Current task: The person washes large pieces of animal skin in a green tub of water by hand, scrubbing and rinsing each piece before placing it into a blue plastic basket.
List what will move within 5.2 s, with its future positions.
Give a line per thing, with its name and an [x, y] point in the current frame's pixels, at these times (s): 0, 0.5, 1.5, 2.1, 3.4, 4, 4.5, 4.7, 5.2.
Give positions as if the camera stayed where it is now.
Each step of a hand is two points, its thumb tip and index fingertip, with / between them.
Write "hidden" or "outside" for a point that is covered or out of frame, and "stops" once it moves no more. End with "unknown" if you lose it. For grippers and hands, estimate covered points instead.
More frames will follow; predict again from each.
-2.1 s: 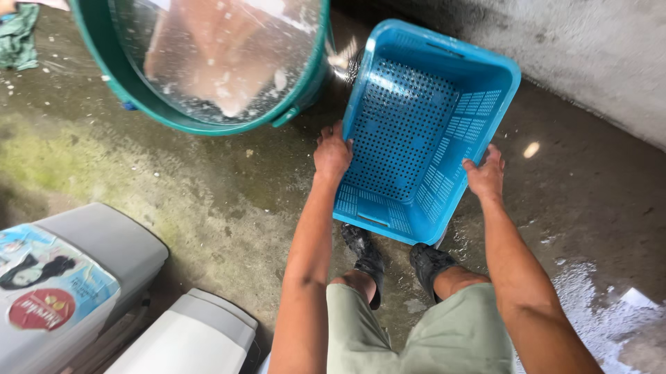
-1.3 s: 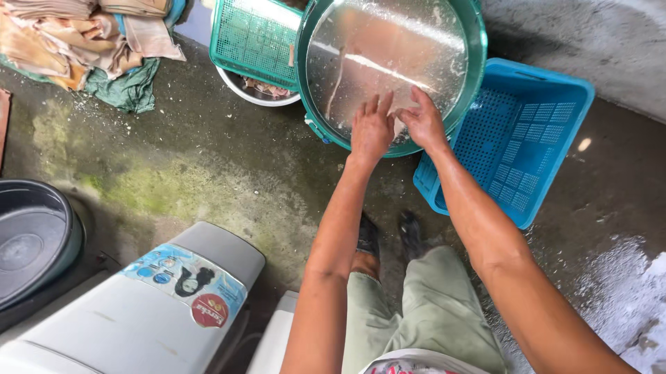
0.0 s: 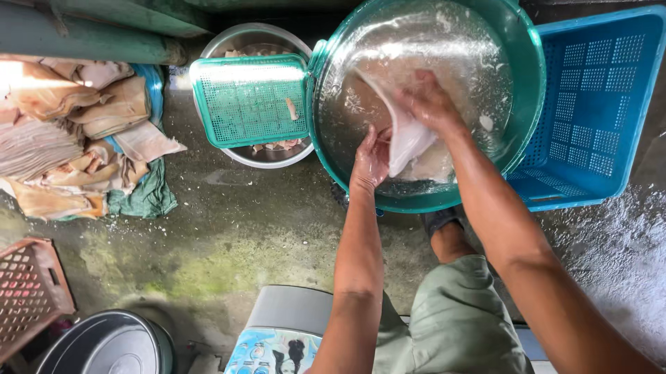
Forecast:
bunch of pale pink skin sheets: [408, 116] [420, 115] [378, 107] [403, 112] [393, 123] [420, 117] [412, 120] stops
left hand: [374, 131]/[399, 129] [382, 131]/[380, 128] [361, 119]/[369, 116] [363, 125]/[365, 120] [372, 140]/[372, 141] [367, 129]/[367, 130] [385, 140]/[380, 138] [385, 142]/[380, 140] [375, 139]/[376, 137]
right hand: [402, 96]/[407, 83] [443, 115]/[450, 108] [403, 125]/[399, 109] [481, 81]/[482, 73] [439, 60]/[446, 64] [463, 102]/[467, 87] [422, 53]/[430, 56] [410, 53]/[419, 53] [472, 77]/[478, 69]

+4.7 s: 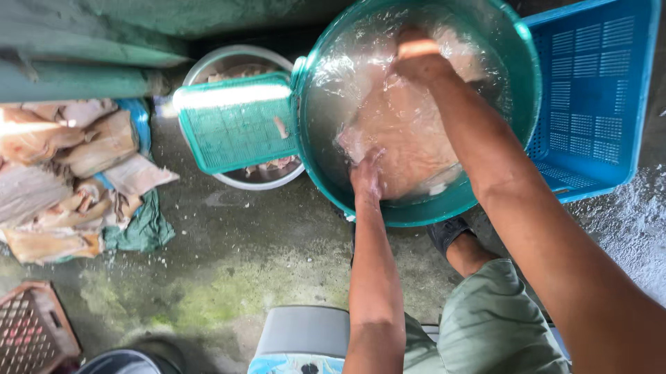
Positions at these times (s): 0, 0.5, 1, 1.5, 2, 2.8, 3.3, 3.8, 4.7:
bunch of pale pink skin sheets: [401, 127] [401, 128] [376, 118] [380, 121] [384, 115] [392, 116] [392, 107] [391, 113] [431, 87]
left hand: [378, 152]/[373, 150] [367, 151]/[368, 148] [339, 136]/[331, 127] [336, 137]/[329, 129] [335, 138]/[329, 128] [354, 145]/[365, 135] [337, 147]/[356, 137] [351, 146]/[352, 141] [392, 132]/[365, 105]
right hand: [390, 58]/[399, 56] [458, 72]/[463, 63] [416, 113]/[418, 113] [404, 113]/[405, 115] [435, 100]/[431, 104] [434, 134]/[427, 119] [375, 155]/[358, 124] [386, 122]/[390, 93] [452, 119]/[457, 99]

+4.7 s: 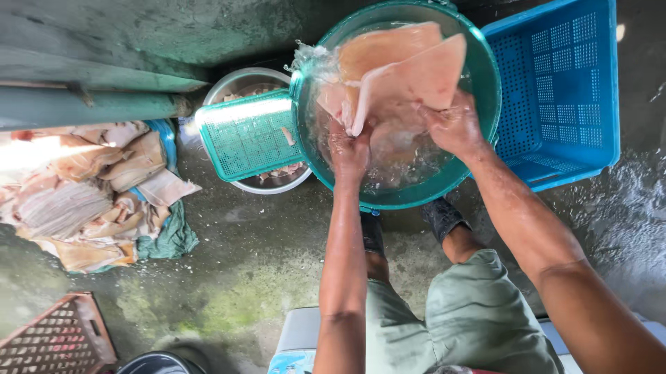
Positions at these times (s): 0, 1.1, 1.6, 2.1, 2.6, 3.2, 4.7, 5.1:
bunch of pale pink skin sheets: [395, 81] [419, 87] [453, 89] [590, 86] [538, 86] [463, 104] [467, 94] [467, 94]
stack of pink skin sheets: hidden [450, 124] [450, 124] [450, 124] [450, 124] [450, 124] [450, 124] [333, 140]
left hand: [371, 122]/[347, 102] [381, 117]/[373, 85] [421, 114]/[412, 80] [545, 106]/[542, 77] [525, 98]/[515, 85] [458, 122]/[447, 108] [351, 142]/[332, 118] [349, 146]/[320, 133]
right hand: [415, 104]/[416, 87] [440, 108]/[440, 94] [471, 116]/[475, 104] [612, 112]/[623, 98] [567, 94]/[573, 83] [486, 101]/[495, 84] [367, 146]/[358, 113] [375, 144]/[369, 126]

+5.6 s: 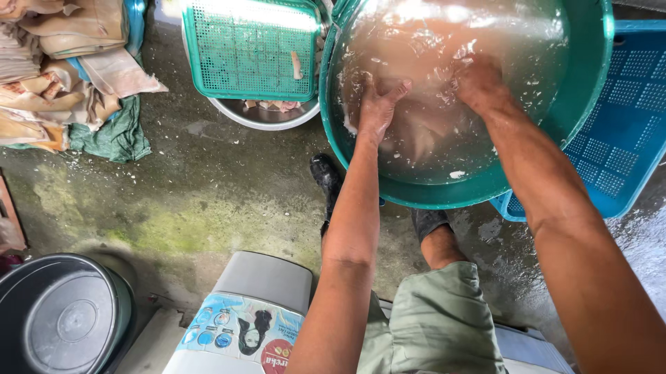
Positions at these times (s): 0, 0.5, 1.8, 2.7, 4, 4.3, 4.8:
stack of pink skin sheets: [421, 68] [427, 93] [431, 83] [429, 77] [390, 57] [383, 44] [380, 43]
left hand: [408, 85]/[372, 65] [395, 83]/[389, 79] [407, 111]/[405, 103] [403, 97]/[402, 94] [413, 117]/[361, 77] [377, 83]/[365, 63] [358, 67]/[356, 53]
right hand: [444, 88]/[450, 84] [431, 97]/[446, 67] [465, 97]/[476, 83] [432, 109]/[458, 82] [428, 79]/[410, 51] [383, 76]/[405, 42] [445, 90]/[442, 71]

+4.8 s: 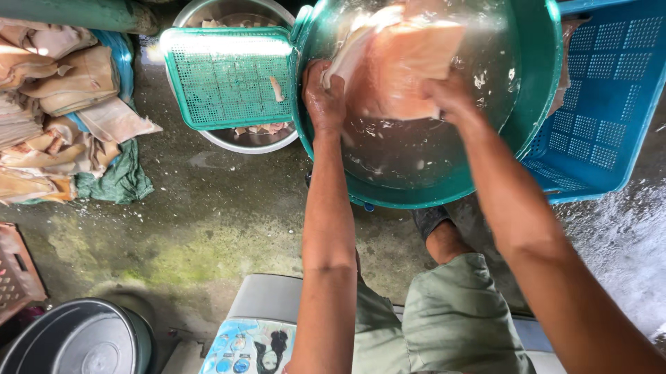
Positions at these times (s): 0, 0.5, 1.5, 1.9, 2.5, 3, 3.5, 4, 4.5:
stack of pink skin sheets: [352, 50] [360, 51] [371, 42] [399, 50] [389, 40] [415, 40] [435, 42] [447, 50] [423, 78]
left hand: [334, 76]/[330, 62] [357, 87]/[350, 63] [340, 67]/[329, 69] [357, 66]/[345, 60] [367, 79]/[345, 47] [376, 61]/[374, 40] [389, 55]/[384, 41] [411, 42]/[405, 29] [374, 54]/[375, 57]
right hand: [423, 85]/[417, 67] [373, 52]/[393, 45] [405, 98]/[410, 96] [471, 93]/[493, 79] [420, 38]/[410, 18] [418, 72]/[406, 64] [426, 82]/[414, 66] [438, 99]/[427, 73] [433, 120]/[436, 113]

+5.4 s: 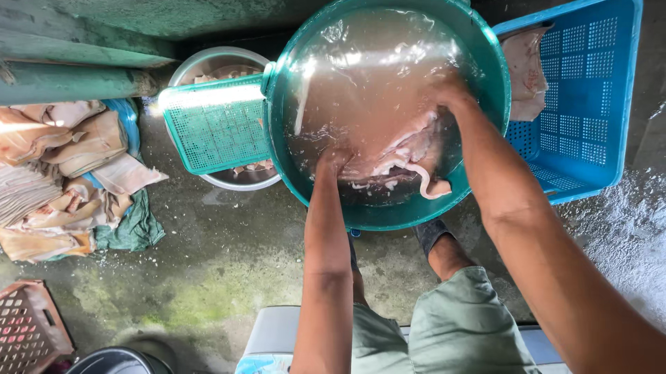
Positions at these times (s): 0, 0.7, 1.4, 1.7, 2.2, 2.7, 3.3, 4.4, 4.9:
stack of pink skin sheets: [390, 130] [416, 134] [432, 139] [428, 142] [389, 126] [401, 107] [385, 94] [338, 92] [357, 105]
left hand: [351, 136]/[351, 141] [384, 130]/[377, 111] [394, 145]/[379, 133] [402, 151]/[386, 137] [363, 132]/[367, 125] [362, 125]/[365, 115] [339, 110]/[359, 101] [325, 119]/[328, 121] [320, 116]/[321, 113]
right hand: [415, 89]/[427, 84] [433, 115]/[432, 105] [408, 161]/[405, 151] [409, 188]/[401, 178] [416, 96]/[411, 76] [380, 122]/[376, 98] [364, 144]/[364, 110] [370, 154]/[366, 147] [429, 116]/[428, 97]

